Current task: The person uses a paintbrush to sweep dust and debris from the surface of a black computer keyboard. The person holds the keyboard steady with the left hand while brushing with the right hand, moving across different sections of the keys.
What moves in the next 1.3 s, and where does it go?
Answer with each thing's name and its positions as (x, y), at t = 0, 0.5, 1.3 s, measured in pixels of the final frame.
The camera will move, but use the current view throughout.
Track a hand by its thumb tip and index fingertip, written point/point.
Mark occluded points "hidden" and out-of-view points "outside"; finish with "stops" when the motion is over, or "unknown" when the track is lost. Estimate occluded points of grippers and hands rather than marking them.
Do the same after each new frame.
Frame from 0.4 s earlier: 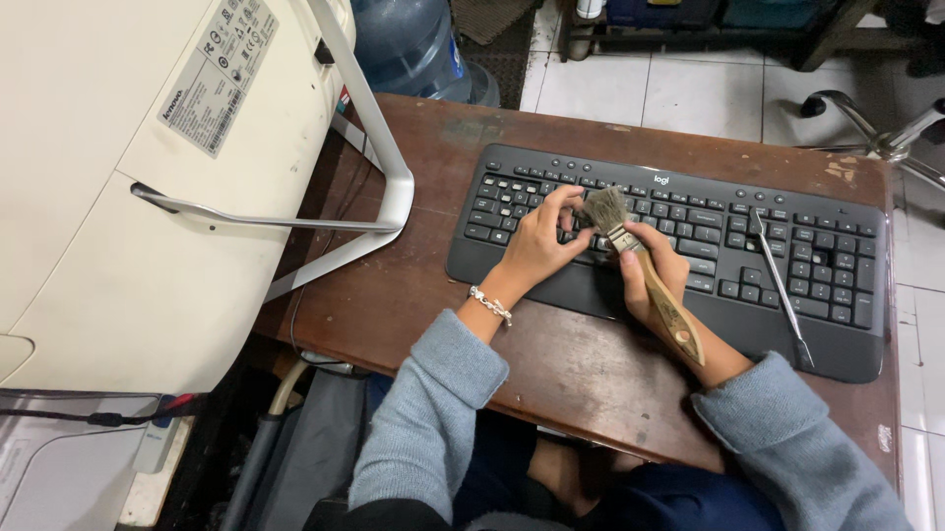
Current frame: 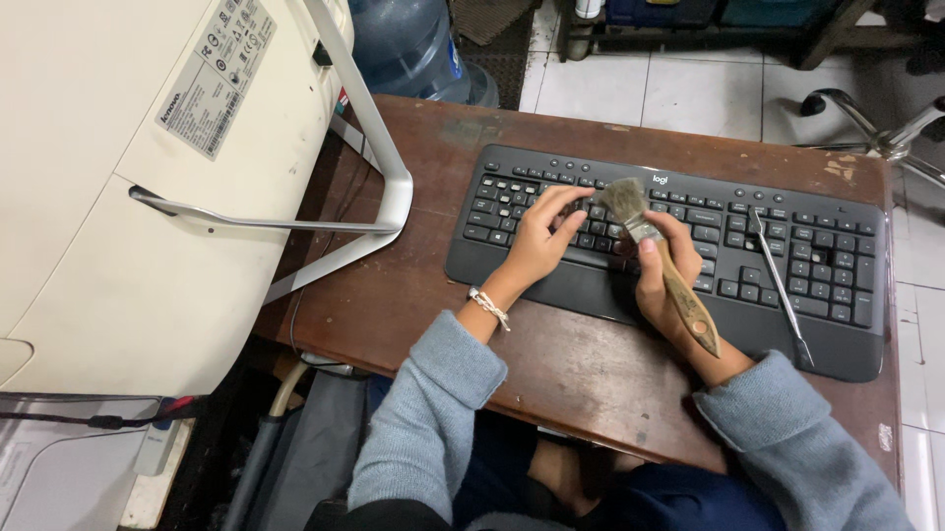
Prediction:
wooden-handled paintbrush: (660, 263) (644, 268) (647, 284)
right hand: (647, 238)/(644, 213) (633, 250)/(636, 222) (626, 263)/(621, 237)

